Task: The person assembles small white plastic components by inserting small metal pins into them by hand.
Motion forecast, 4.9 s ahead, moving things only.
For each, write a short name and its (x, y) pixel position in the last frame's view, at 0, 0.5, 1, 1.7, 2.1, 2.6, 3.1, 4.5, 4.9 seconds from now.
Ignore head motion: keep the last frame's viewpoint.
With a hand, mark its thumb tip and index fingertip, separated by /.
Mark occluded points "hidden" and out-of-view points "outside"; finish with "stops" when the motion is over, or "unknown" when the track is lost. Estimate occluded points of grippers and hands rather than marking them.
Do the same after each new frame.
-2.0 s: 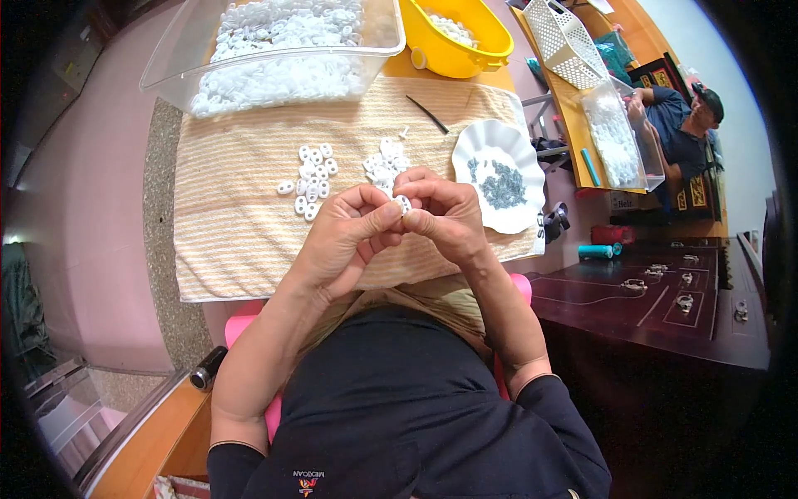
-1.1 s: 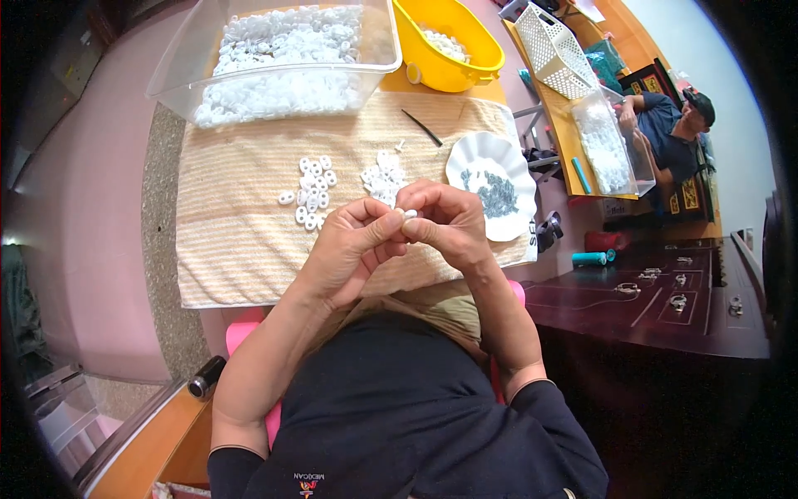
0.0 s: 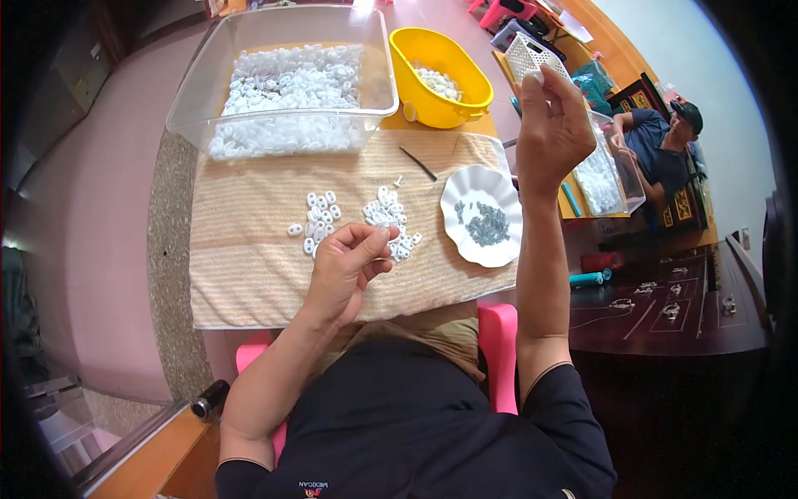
left hand: (381, 233)/(380, 237) (375, 230)/(375, 234) (355, 219)/(355, 221) (350, 215)/(351, 217) (353, 218)/(353, 219) (390, 238)/(391, 235) (392, 245)/(392, 246) (396, 249)/(399, 239) (394, 247)/(398, 238)
right hand: (530, 81)/(540, 68) (480, 78)/(485, 67) (436, 179)/(434, 168) (405, 228)/(401, 220) (408, 229)/(403, 223) (399, 242)/(398, 238) (402, 248)/(394, 241) (479, 205)/(470, 198) (475, 211)/(471, 204)

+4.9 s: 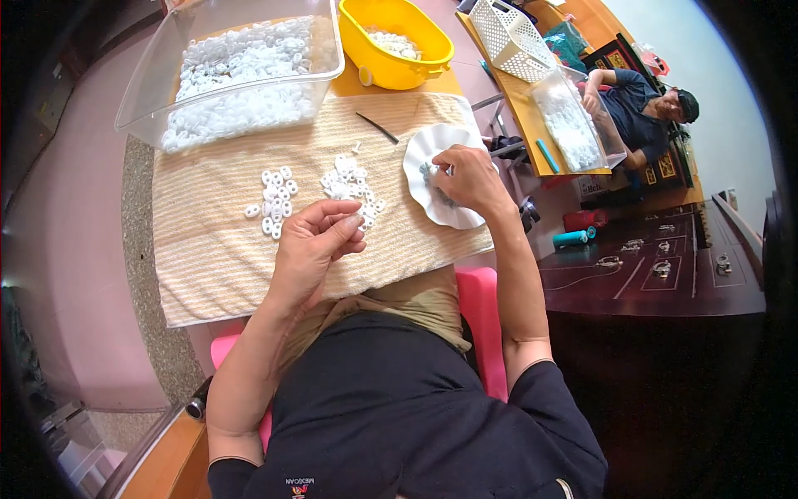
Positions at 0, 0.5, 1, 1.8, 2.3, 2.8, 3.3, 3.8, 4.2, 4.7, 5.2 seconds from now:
small metal spring pin: hidden (427, 187) (383, 228) (377, 222) (376, 220) hidden hidden hidden hidden hidden hidden
left hand: (354, 217)/(358, 206) (360, 221)/(369, 212) (377, 227)/(379, 231) (373, 226)/(370, 228) (370, 225)/(368, 227) (370, 226)/(365, 226) (371, 231)/(368, 223) (372, 231)/(366, 223) (376, 229)/(369, 226) (370, 228)/(365, 229) (360, 221)/(357, 226)
right hand: (443, 172)/(439, 165) (431, 187)/(439, 183) (393, 233)/(404, 229) (382, 227)/(375, 227) (382, 224)/(375, 223) (382, 225)/(376, 223) (390, 225)/(377, 223) (386, 229)/(377, 223) (382, 229)/(378, 221) (383, 228)/(375, 225) (372, 236)/(366, 231)

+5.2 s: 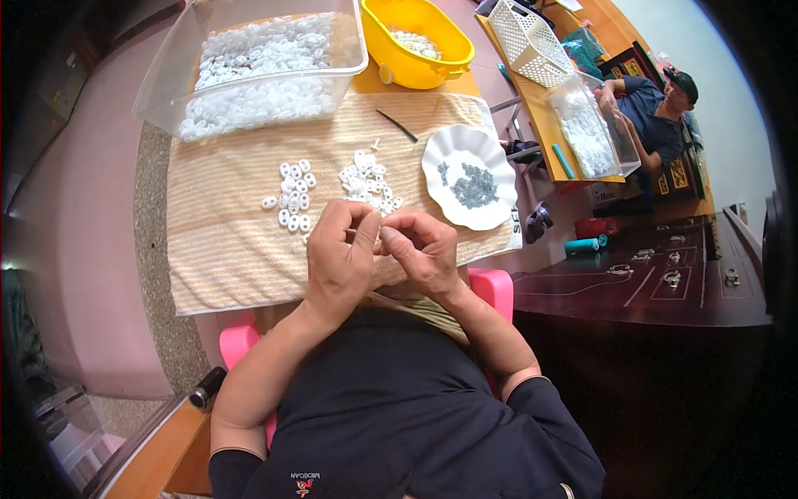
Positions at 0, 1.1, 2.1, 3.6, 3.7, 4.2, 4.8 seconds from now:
left hand: (377, 216)/(374, 221) (357, 196)/(357, 202) (385, 218)/(387, 225) (378, 225)/(381, 218) (379, 224)/(381, 217) (381, 222)/(380, 215) (381, 225)/(386, 212)
right hand: (388, 232)/(383, 227) (387, 244)/(387, 236) (394, 225)/(390, 212) (404, 215)/(399, 212) (404, 215)/(398, 212) (403, 218)/(395, 214) (400, 221)/(392, 218)

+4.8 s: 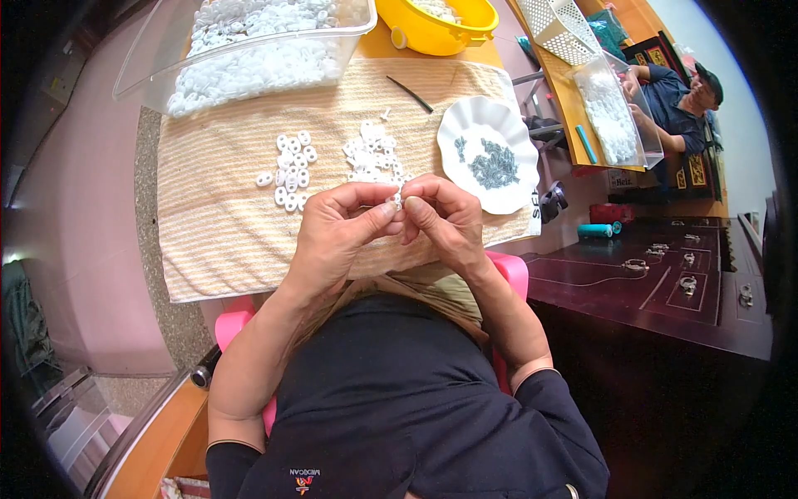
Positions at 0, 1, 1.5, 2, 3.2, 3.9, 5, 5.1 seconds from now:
small white plastic plunger insert: (397, 200) (396, 204) (397, 206) (398, 208) (395, 207) (383, 196) (376, 187) (375, 186)
left hand: (390, 207)/(396, 192) (393, 207)/(396, 197) (394, 210)/(397, 204) (399, 213)/(401, 208) (393, 209)/(398, 205) (380, 197)/(383, 189) (371, 189)/(374, 182) (370, 189)/(373, 181)
right hand: (411, 202)/(402, 198) (407, 204)/(403, 201) (406, 205)/(403, 208) (407, 204)/(402, 214) (409, 204)/(397, 205) (413, 171)/(409, 165) (397, 154)/(395, 140) (400, 158)/(397, 143)

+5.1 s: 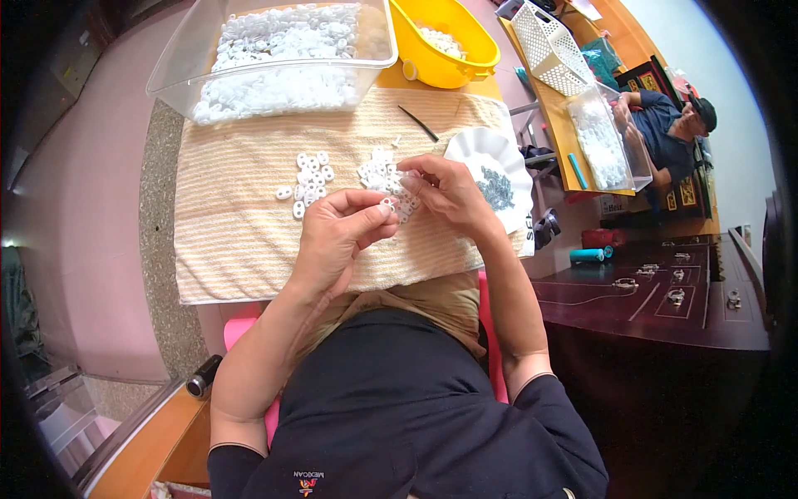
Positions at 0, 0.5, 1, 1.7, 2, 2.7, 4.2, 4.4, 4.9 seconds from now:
small white plastic plunger insert: (388, 205) (384, 204) (385, 204) (386, 205) (387, 207) (390, 210) (396, 216) stops
white oval two-hole plastic housing: (409, 176) (412, 185) (415, 191) (414, 193) (409, 198) (405, 205) (402, 213) stops
right hand: (409, 181)/(407, 167) (411, 197)/(409, 178) (414, 201)/(410, 182) (414, 199)/(407, 182) (411, 205)/(404, 184) (408, 215)/(400, 193) (408, 223)/(396, 204) (407, 225)/(395, 205) (409, 231)/(398, 208)

